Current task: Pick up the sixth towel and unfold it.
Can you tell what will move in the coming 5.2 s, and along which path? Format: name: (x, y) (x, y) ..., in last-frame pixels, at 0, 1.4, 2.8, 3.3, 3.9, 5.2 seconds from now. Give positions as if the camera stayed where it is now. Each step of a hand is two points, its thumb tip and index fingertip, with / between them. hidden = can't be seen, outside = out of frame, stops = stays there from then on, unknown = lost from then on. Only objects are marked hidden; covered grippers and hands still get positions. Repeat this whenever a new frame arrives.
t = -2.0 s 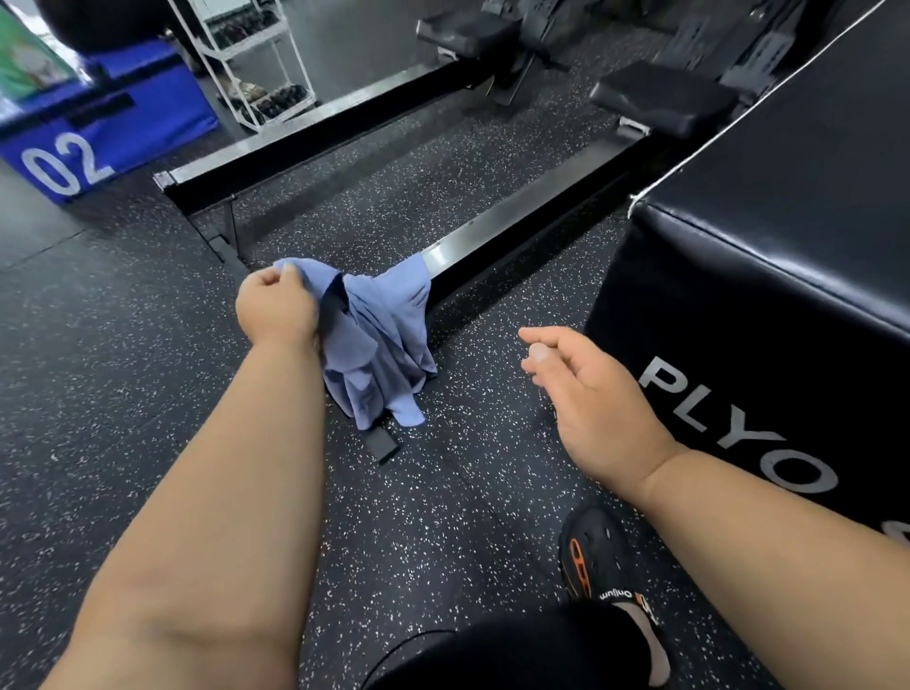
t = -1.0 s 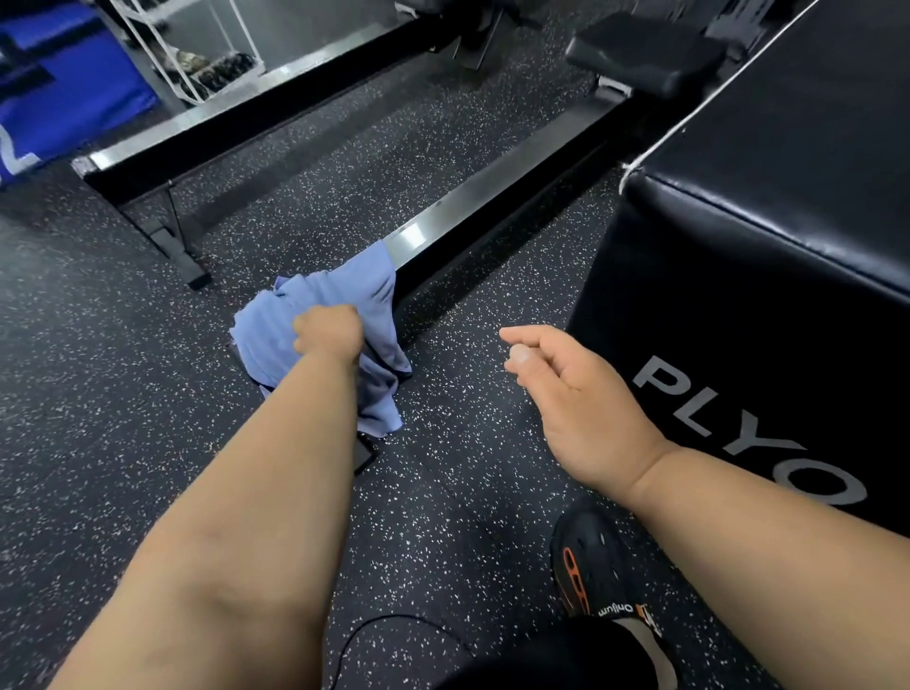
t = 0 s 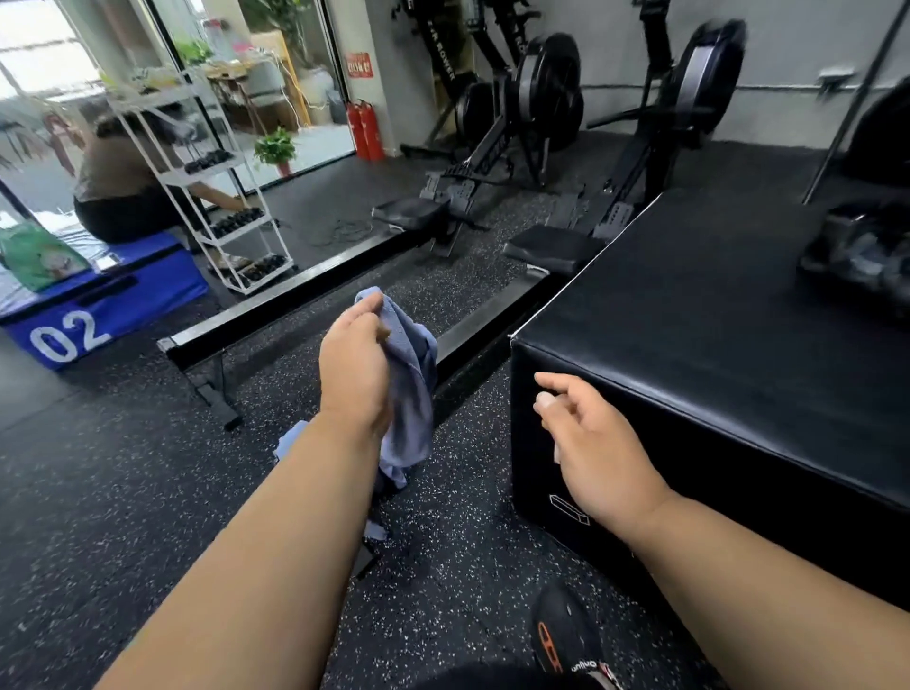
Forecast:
blue towel: (407, 387) outside outside outside outside outside
left hand: (384, 319)/(391, 303) outside outside (879, 252)/(862, 212) (770, 488)/(812, 479) outside/(898, 376)
right hand: (542, 392)/(530, 375) outside unknown

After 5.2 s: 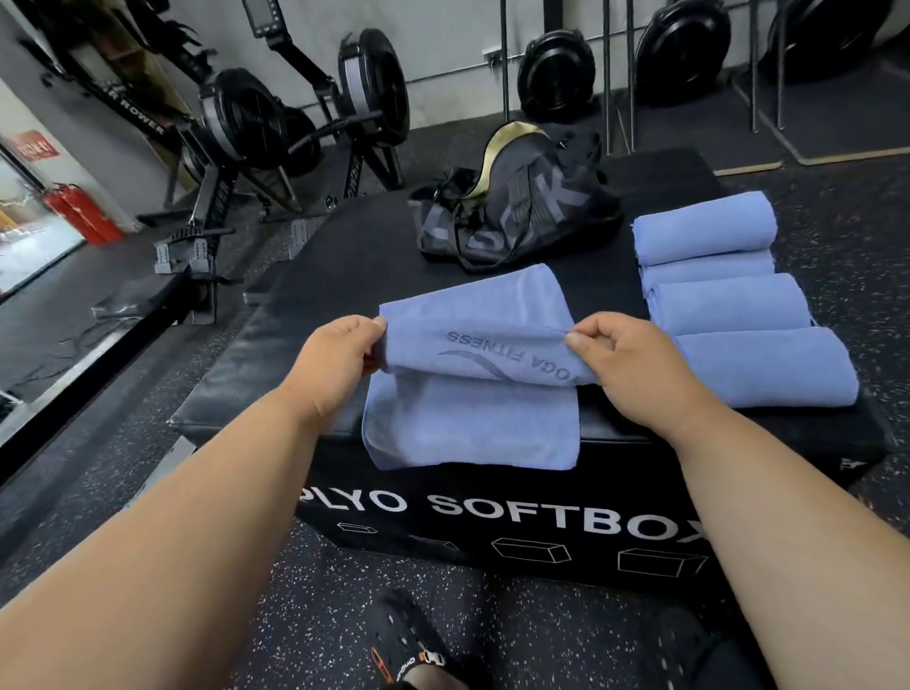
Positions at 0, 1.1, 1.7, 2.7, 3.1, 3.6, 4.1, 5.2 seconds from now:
blue towel: (476, 370) (462, 381) (469, 389) (453, 269) (476, 421) (473, 374) (493, 411) (489, 414)
left hand: (386, 322)/(378, 348) (356, 327)/(359, 344) (377, 369)/(369, 347) (356, 208)/(342, 188) (358, 413)/(355, 386) (333, 322)/(327, 301) (415, 344)/(408, 330) (424, 370)/(420, 360)
right hand: (571, 335)/(571, 348) (538, 316)/(530, 287) (541, 355)/(535, 324) (535, 228)/(529, 208) (592, 393)/(578, 399) (629, 328)/(601, 289) (603, 352)/(586, 331) (619, 372)/(611, 357)

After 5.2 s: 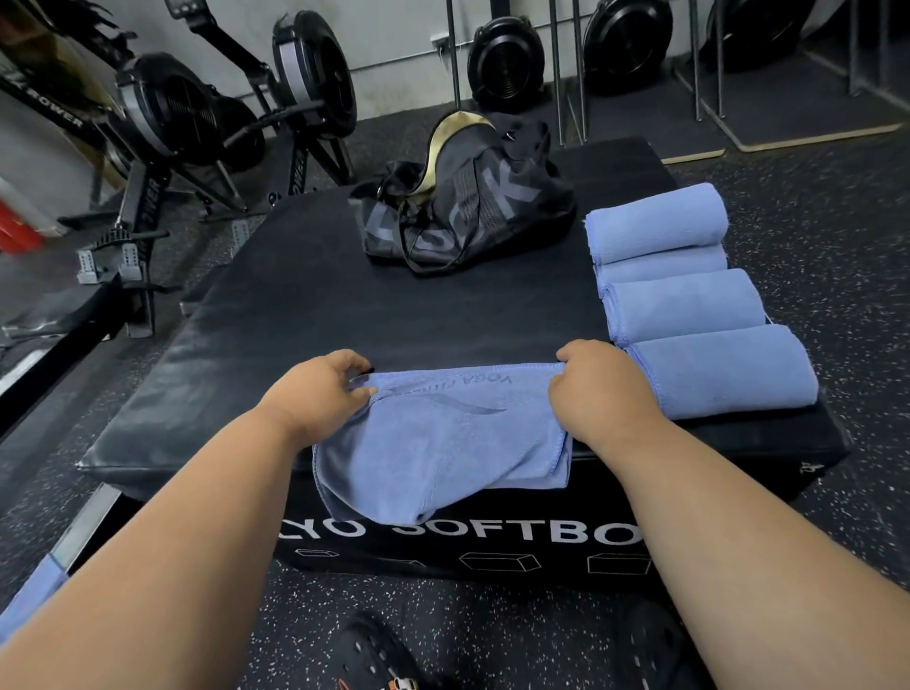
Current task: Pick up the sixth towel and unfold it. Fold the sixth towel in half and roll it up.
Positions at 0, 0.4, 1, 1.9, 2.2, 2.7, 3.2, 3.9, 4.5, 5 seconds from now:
blue towel: (444, 434) (445, 437) (406, 426) (394, 470) (385, 474) (362, 492) (388, 483) (433, 400) (418, 408) (389, 415)
left hand: (371, 389)/(366, 378) (371, 385)/(357, 390) (268, 373)/(272, 358) (170, 370)/(176, 389) (143, 370)/(139, 414) (107, 347)/(147, 381) (139, 351)/(197, 378) (333, 271)/(327, 286) (305, 301)/(304, 316) (215, 305)/(224, 343)
right hand: (578, 380)/(568, 364) (577, 379)/(567, 375) (541, 334)/(532, 329) (579, 316)/(580, 307) (564, 343)/(559, 332) (539, 359)/(546, 349) (631, 393)/(607, 356) (540, 271)/(544, 262) (502, 289)/(500, 271) (502, 290)/(502, 266)

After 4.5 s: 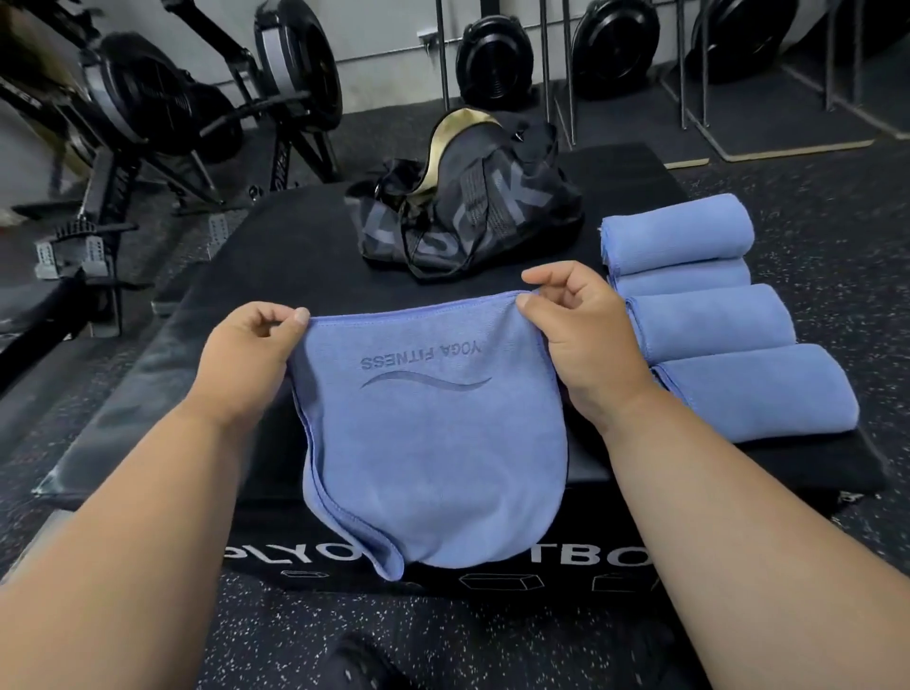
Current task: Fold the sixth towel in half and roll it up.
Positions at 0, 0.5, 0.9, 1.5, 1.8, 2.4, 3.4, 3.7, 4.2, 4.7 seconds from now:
blue towel: (431, 430) (412, 447) (516, 574) (562, 568) (568, 581) (560, 581) (487, 561) (560, 572) (537, 536) (524, 532)
left hand: (304, 310)/(302, 326) (209, 320)/(219, 363) (439, 374)/(433, 409) (509, 419)/(468, 370) (561, 467)/(487, 363) (496, 427)/(471, 380) (382, 470)/(423, 438) (409, 506)/(422, 483) (428, 490)/(377, 472) (365, 438)/(382, 453)
right hand: (525, 302)/(524, 284) (539, 308)/(544, 282) (468, 420)/(479, 391) (523, 405)/(516, 365) (530, 397)/(507, 353) (518, 386)/(497, 342) (570, 456)/(594, 452) (582, 435)/(598, 433) (571, 385)/(582, 350) (563, 404)/(554, 352)

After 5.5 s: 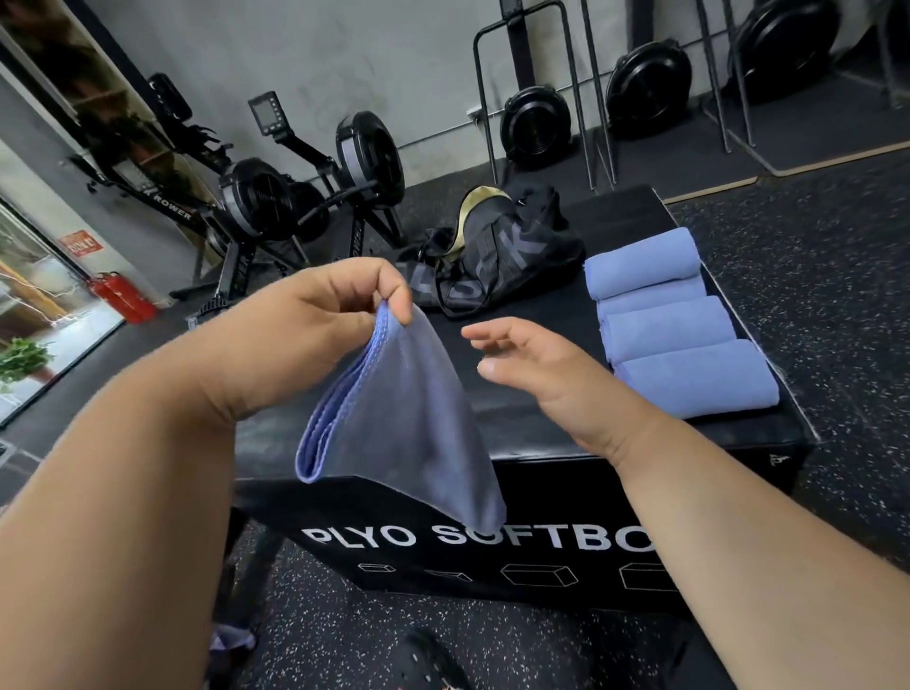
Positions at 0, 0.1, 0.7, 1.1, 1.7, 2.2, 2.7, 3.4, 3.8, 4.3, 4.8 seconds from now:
blue towel: (405, 420) (412, 432) (456, 441) (443, 465) (461, 419) (470, 434) (453, 444) (449, 441) (454, 443) (450, 439) (445, 430)
left hand: (388, 331)/(408, 328) (384, 339)/(401, 339) (415, 391)/(377, 378) (404, 410)/(422, 387) (371, 373)/(399, 333) (370, 410)/(387, 377) (374, 425)/(360, 398) (475, 431)/(466, 395) (493, 436)/(501, 395) (481, 418)/(483, 421) (466, 399)/(447, 430)
right hand: (487, 366)/(465, 335) (469, 388)/(445, 351) (479, 435)/(465, 418) (474, 440)/(453, 415) (539, 400)/(534, 396) (532, 372)/(525, 347) (528, 413)/(550, 405) (533, 396)/(501, 401) (541, 400)/(513, 393) (522, 401)/(531, 406) (490, 393)/(500, 397)

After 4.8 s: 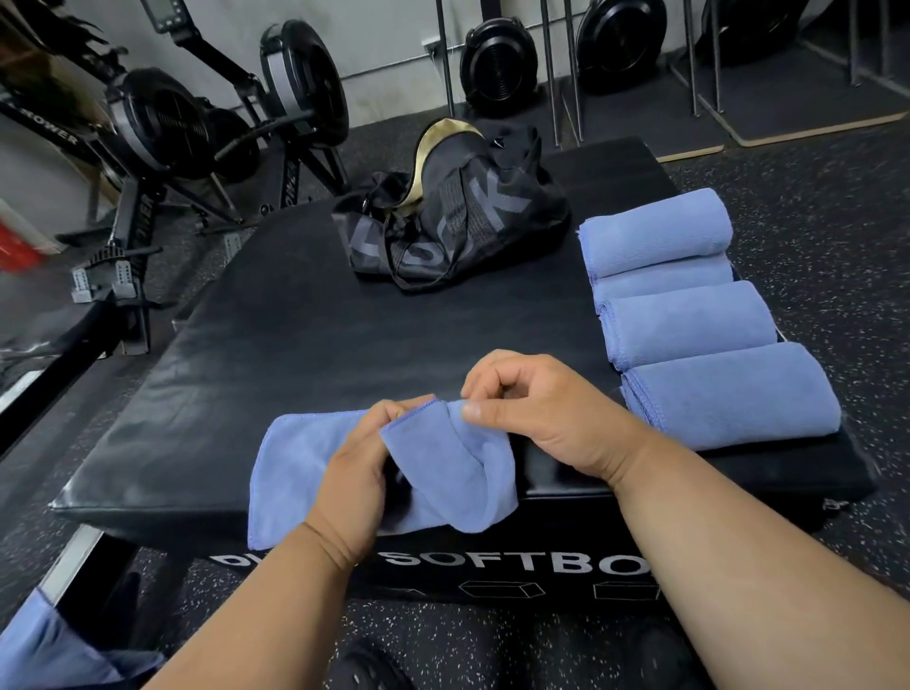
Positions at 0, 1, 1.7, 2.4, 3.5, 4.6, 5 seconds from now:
left hand: (429, 421)/(401, 473) (438, 469)/(453, 463) (437, 480)/(435, 469) (444, 461)/(452, 419) (408, 441)/(421, 374) (407, 427)/(427, 378) (479, 454)/(466, 395)
right hand: (465, 412)/(478, 417) (487, 463)/(469, 452) (503, 456)/(477, 458) (506, 407)/(461, 399) (553, 393)/(506, 377) (567, 383)/(546, 363) (523, 420)/(523, 369)

